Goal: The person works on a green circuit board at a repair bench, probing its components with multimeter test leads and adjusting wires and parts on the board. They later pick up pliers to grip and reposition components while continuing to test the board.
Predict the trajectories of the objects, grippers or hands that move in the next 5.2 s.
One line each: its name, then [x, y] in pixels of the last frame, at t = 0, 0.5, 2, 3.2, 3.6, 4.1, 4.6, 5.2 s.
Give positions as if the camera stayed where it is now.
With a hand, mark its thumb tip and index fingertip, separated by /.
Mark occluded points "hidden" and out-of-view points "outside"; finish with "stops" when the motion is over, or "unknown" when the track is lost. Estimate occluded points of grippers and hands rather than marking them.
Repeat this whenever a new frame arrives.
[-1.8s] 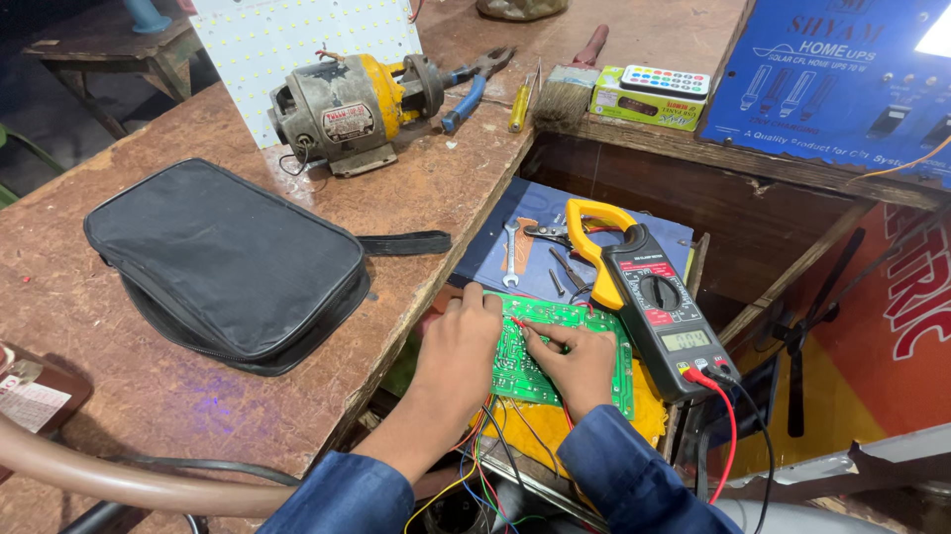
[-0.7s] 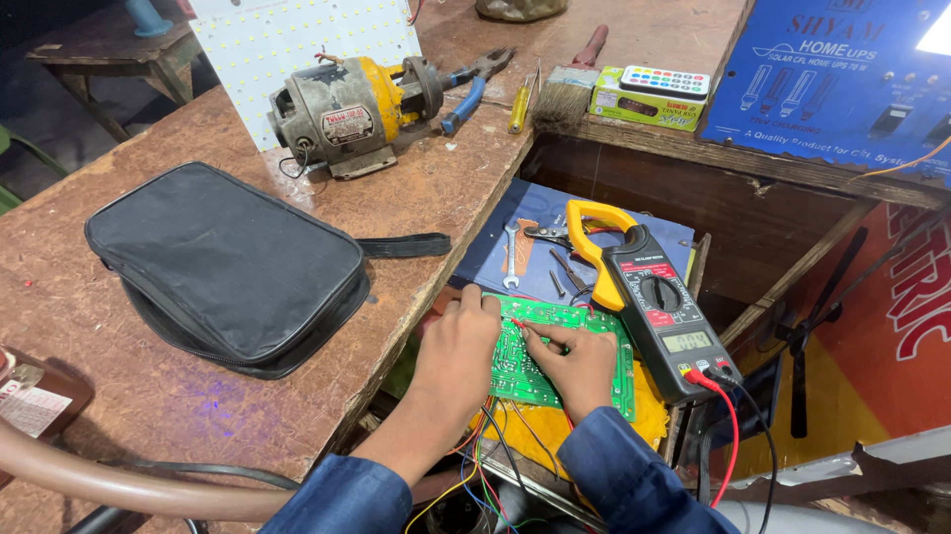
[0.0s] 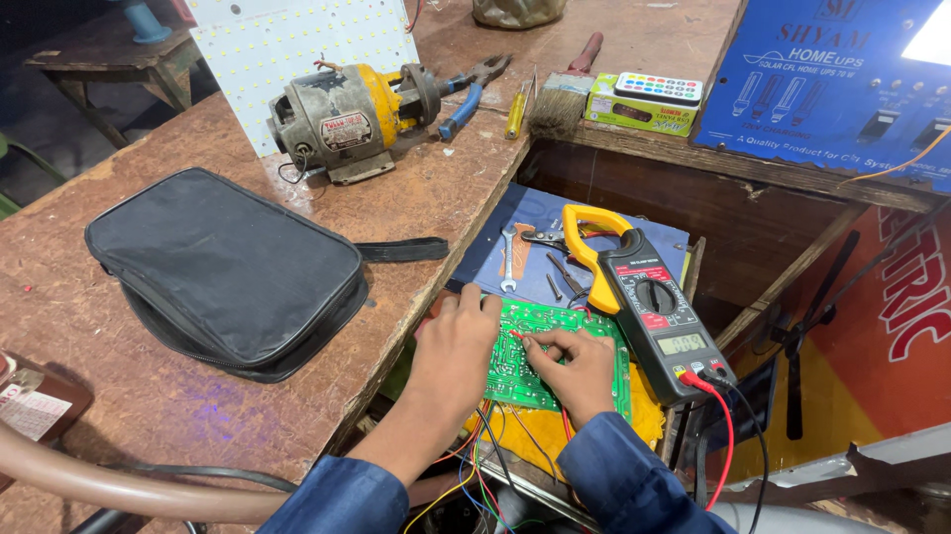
left hand: [474, 337]/[483, 316] [478, 336]/[486, 318] [463, 333]/[476, 309] [469, 331]/[476, 317] [471, 336]/[479, 319] [469, 330]/[476, 318] [465, 316]/[472, 307] [466, 322]/[467, 299]
right hand: [527, 344]/[530, 342] [524, 347]/[531, 346] [528, 346]/[531, 341] [513, 354]/[515, 347] [511, 356]/[512, 346] [514, 352]/[509, 343] stops

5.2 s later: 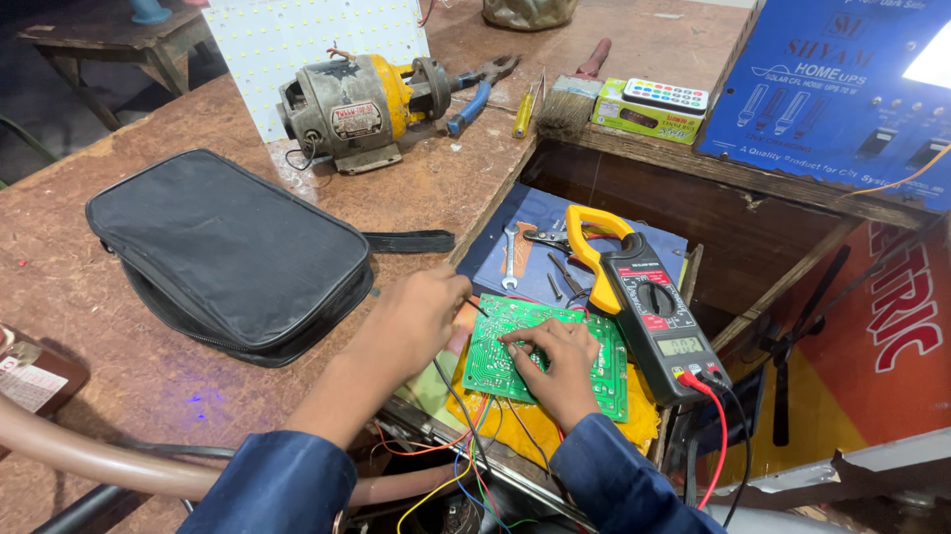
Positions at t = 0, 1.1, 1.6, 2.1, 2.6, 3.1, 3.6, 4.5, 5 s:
black multimeter test probe: [474, 306] [477, 335] [478, 336] [479, 336] [481, 338] [480, 338] stops
left hand: [462, 318]/[465, 295] [451, 338]/[468, 322] [455, 341]/[467, 330] [455, 341]/[466, 328] [456, 343]/[466, 332] [455, 346]/[468, 336] [454, 341]/[465, 334] [460, 335]/[464, 325] [455, 335]/[467, 323]

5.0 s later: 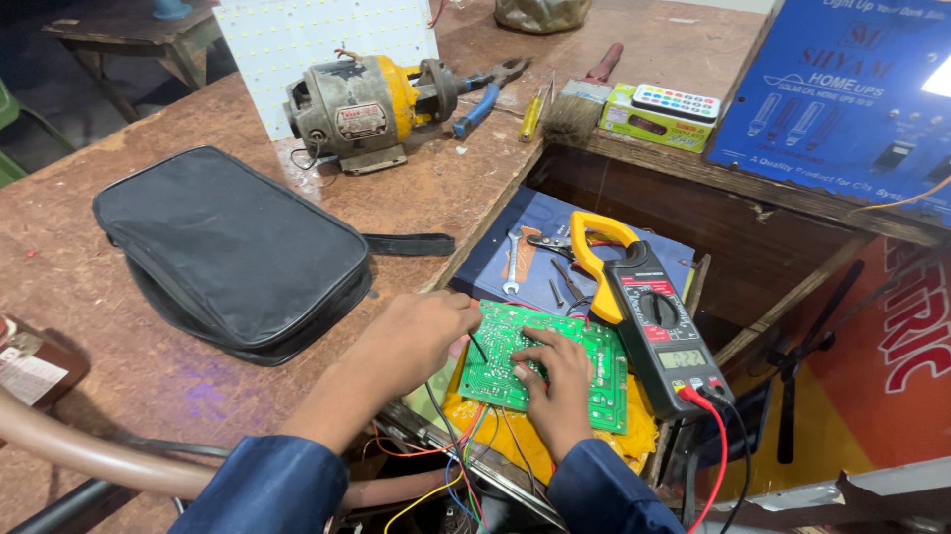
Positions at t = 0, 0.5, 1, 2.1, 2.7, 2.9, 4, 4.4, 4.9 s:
red multimeter test probe: [528, 368] [527, 371] [527, 368] [537, 370] [536, 370] [536, 371] [541, 383] stops
right hand: [516, 371]/[517, 357] [519, 373]/[520, 360] [519, 372]/[515, 361] [527, 384]/[540, 367] [537, 375]/[542, 366] [537, 374]/[541, 364] [537, 384]/[537, 380] [535, 394]/[533, 386] [536, 393]/[535, 387]

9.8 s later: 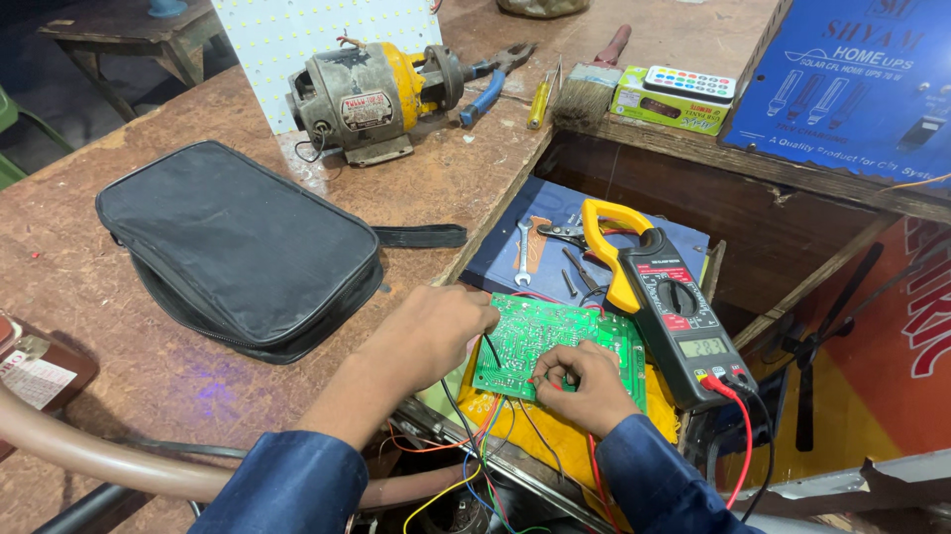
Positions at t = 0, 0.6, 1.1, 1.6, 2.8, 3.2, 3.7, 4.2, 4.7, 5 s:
black multimeter test probe: [489, 344] [488, 342] [485, 342] [486, 343] [508, 361] [505, 360] stops
left hand: [471, 330]/[479, 329] [468, 334]/[477, 330] [467, 335]/[476, 330] [465, 333]/[477, 329] [487, 345]/[497, 351] [472, 347]/[496, 347] [473, 343]/[497, 348] [477, 341]/[489, 345] stops

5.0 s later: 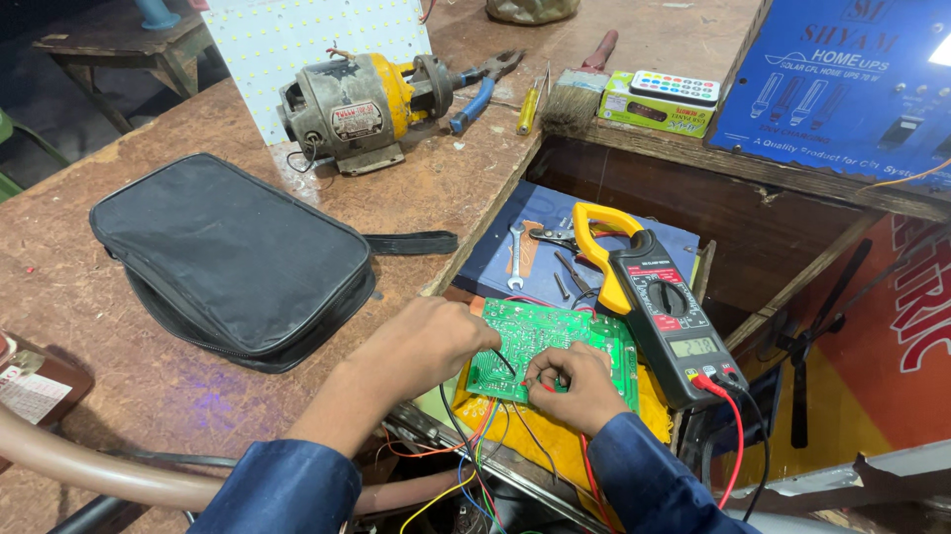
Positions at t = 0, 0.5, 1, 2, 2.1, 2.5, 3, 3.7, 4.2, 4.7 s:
red multimeter test probe: [542, 386] [544, 385] [544, 384] [544, 385] [544, 385] [540, 385] [582, 377] [597, 393] [579, 415] [575, 407]
black multimeter test probe: [501, 357] [501, 360] [500, 360] [495, 332] [493, 323] [491, 328] [488, 352] [519, 354] [535, 372] [533, 374]
left hand: [472, 346]/[482, 350] [469, 348]/[489, 349] [470, 349]/[486, 351] [469, 332]/[481, 327] [468, 327]/[473, 321] [464, 334]/[473, 327] [464, 337]/[478, 335] [488, 341]/[507, 332] [517, 357]/[530, 357] [511, 359]/[523, 361]
right hand: [534, 393]/[534, 385] [536, 391]/[534, 384] [534, 391]/[534, 383] [536, 391]/[537, 384] [536, 391]/[536, 383] [539, 391]/[535, 383] [571, 367]/[569, 359] [592, 389]/[586, 387] [574, 422]/[574, 406] [570, 411]/[573, 400]

